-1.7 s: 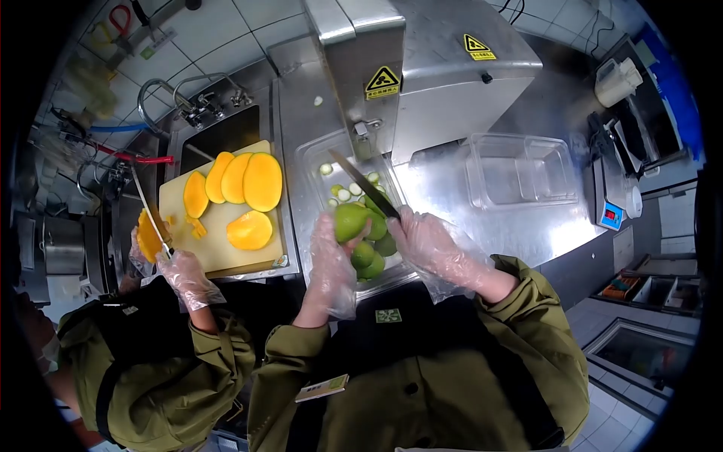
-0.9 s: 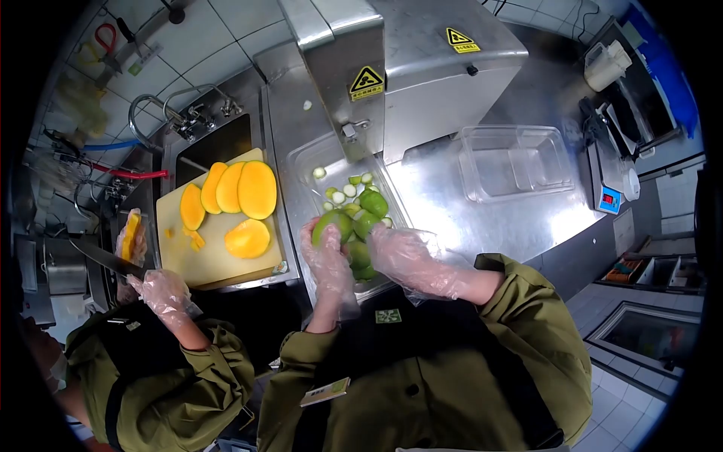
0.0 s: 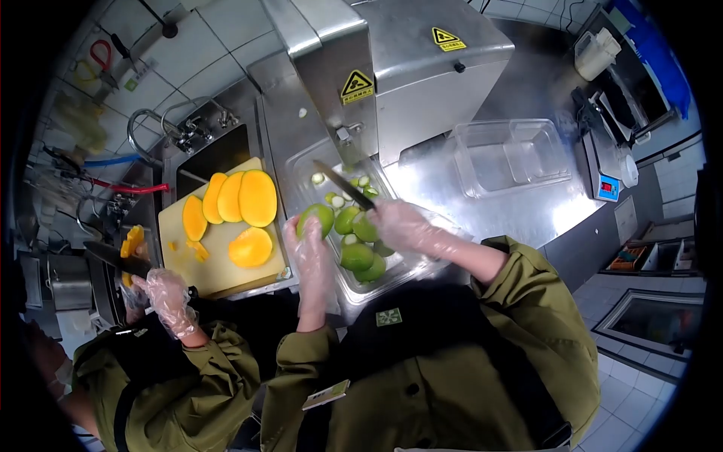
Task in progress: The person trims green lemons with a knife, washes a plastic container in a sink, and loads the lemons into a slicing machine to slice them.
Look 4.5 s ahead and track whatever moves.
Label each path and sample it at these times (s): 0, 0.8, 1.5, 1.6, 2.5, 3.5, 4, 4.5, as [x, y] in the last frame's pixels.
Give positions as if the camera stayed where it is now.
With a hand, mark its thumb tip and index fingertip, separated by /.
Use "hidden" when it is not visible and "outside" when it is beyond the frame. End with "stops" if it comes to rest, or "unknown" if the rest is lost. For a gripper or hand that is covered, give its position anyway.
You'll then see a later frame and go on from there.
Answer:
green lemon: [316, 219] [328, 178] [328, 178] [328, 178] hidden hidden hidden hidden
black-handled knife: [349, 190] [441, 208] [485, 237] [485, 237] hidden hidden hidden hidden
left hand: [321, 223]/[307, 215] [331, 247]/[330, 241] [591, 314]/[586, 303] [615, 334]/[606, 327] [656, 224]/[655, 222] [662, 172]/[660, 172] [667, 161]/[666, 161] [683, 200]/[683, 200]
right hand: [371, 216]/[379, 214] [456, 237]/[462, 231] [620, 301]/[614, 280] [633, 326]/[633, 305] [663, 274]/[662, 271] [664, 227]/[663, 229] [679, 190]/[679, 190] [682, 224]/[682, 224]

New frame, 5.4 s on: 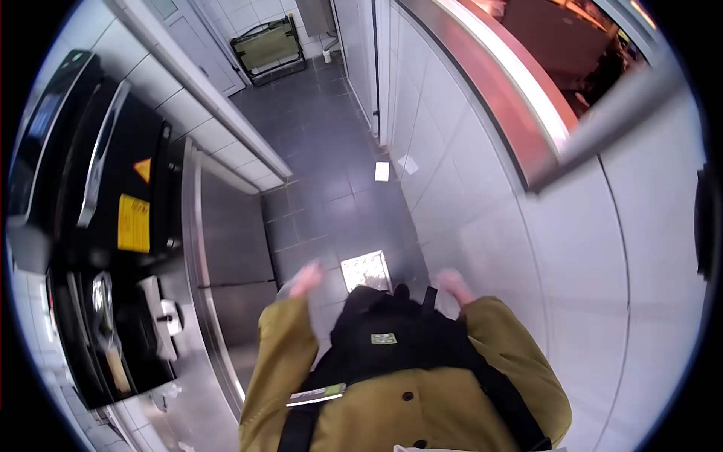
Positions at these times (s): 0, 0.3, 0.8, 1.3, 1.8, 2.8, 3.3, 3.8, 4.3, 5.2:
dark green mango: hidden hidden hidden hidden hidden [139, 246] [138, 245] [137, 236] [130, 225] [137, 246]
yellow-green mango: hidden hidden hidden hidden hidden [142, 264] [142, 264] [142, 264] [142, 264] [116, 256]
left hand: [318, 274]/[319, 273] [264, 258]/[262, 259] [287, 37]/[289, 39] [212, 79]/[213, 81] [154, 112]/[157, 114] [137, 251]/[143, 251] [133, 247]/[140, 248] [130, 240]/[135, 241] [127, 232]/[129, 238] [127, 250]/[130, 252]
right hand: [437, 282]/[438, 281] [385, 157]/[387, 159] [359, 79]/[364, 79] [258, 45]/[260, 45] [189, 74]/[186, 75] [127, 239]/[131, 241] [126, 243]/[133, 248] [129, 261]/[131, 263] [144, 265]/[145, 265] [112, 256]/[120, 258]

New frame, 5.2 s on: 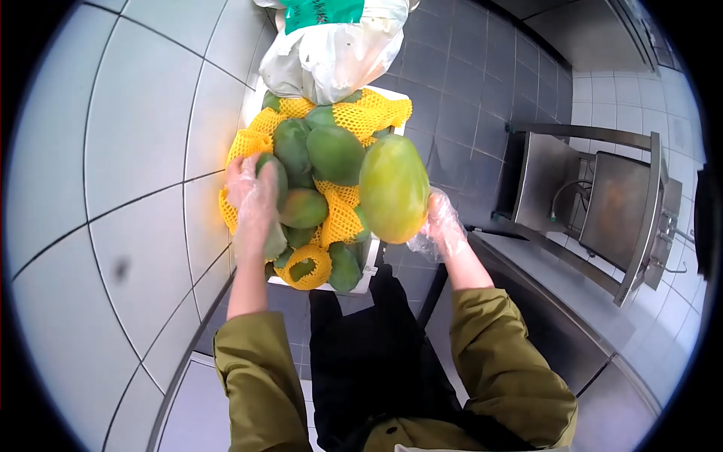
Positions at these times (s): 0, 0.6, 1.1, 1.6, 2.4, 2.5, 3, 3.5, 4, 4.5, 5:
dark green mango: [270, 181] [259, 199] [259, 199] hidden hidden hidden hidden hidden hidden hidden hidden
yellow-green mango: [393, 189] [284, 441] outside outside [49, 357] hidden hidden hidden hidden hidden hidden
left hand: [279, 174]/[261, 159] [256, 419]/[260, 399] outside outside/[140, 450] [50, 356]/[49, 351] unknown
right hand: [421, 200]/[395, 179] outside/[282, 420] outside/[247, 447] outside/[132, 445] unknown

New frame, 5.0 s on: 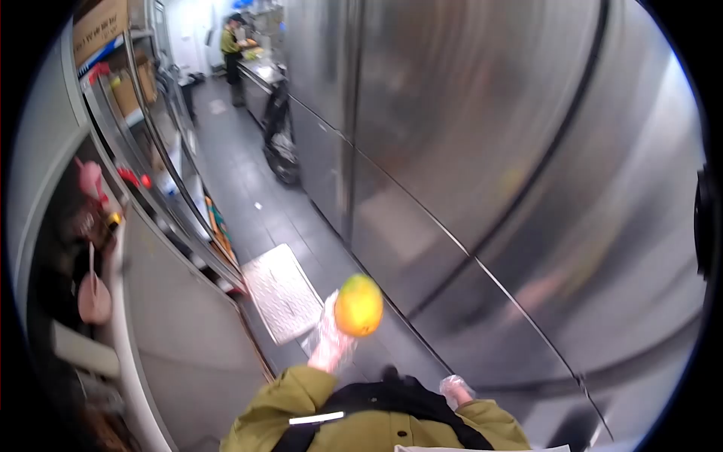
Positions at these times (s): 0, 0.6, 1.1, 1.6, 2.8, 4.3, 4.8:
yellow-green mango: [358, 305] [250, 148] [211, 99] [222, 73] [254, 41] hidden [276, 45]
left hand: [333, 297]/[350, 295] [237, 137]/[246, 134] [205, 93]/[209, 91] [214, 68]/[216, 70] [229, 53]/[229, 54] [204, 62]/[204, 62] [221, 51]/[221, 51]
right hand: [440, 391]/[440, 388] [284, 162]/[284, 166] [219, 92]/[218, 98] [220, 66]/[220, 69] [252, 38]/[254, 39] [214, 59]/[214, 61] [245, 45]/[246, 44]

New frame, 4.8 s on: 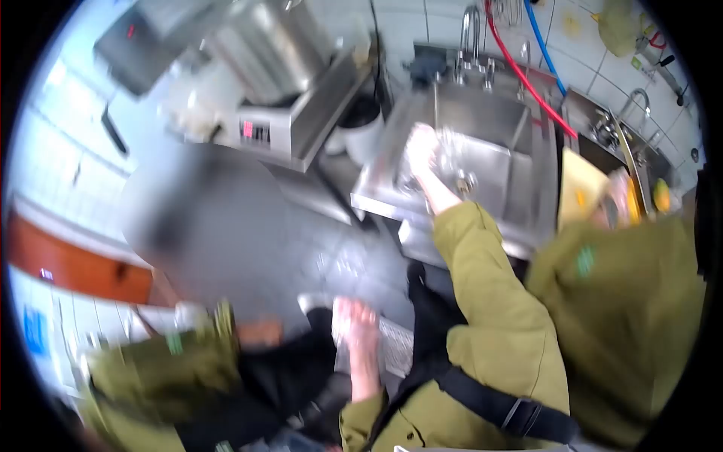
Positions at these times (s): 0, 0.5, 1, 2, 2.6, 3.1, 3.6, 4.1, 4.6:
left hand: [345, 295]/[350, 307] [420, 71]/[438, 78] [460, 81]/[468, 90] [468, 261]/[469, 293] outside unknown
right hand: [421, 121]/[420, 115] [482, 78]/[486, 85] [487, 67]/[489, 80] [412, 264]/[426, 257] outside unknown

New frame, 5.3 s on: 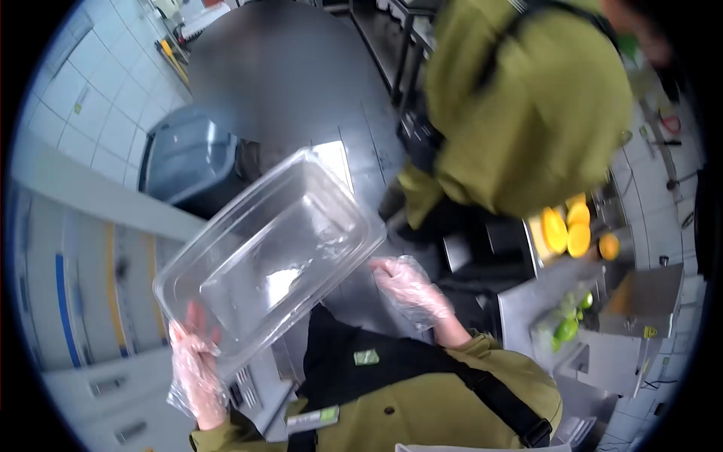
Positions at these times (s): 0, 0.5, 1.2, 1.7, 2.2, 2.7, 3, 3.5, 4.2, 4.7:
large clear plastic container: [271, 260] [368, 29] [489, 18] [511, 43] [507, 45] [507, 26] [497, 28] outside [299, 210] [395, 446]
left hand: [201, 340]/[187, 316] [308, 46]/[299, 45] [457, 8]/[455, 3] [485, 20]/[485, 16] [496, 13]/[499, 14] [479, 12]/[488, 9] [467, 5]/[477, 1] outside [348, 157]/[357, 154] [445, 378]/[452, 377]
right hand: [375, 271]/[373, 260] [436, 41]/[444, 39] [543, 42]/[546, 44] [543, 48]/[545, 55] [534, 65]/[533, 70] [554, 59]/[554, 62] [534, 48]/[534, 54] [439, 23]/[444, 32] [239, 229]/[240, 239] outside

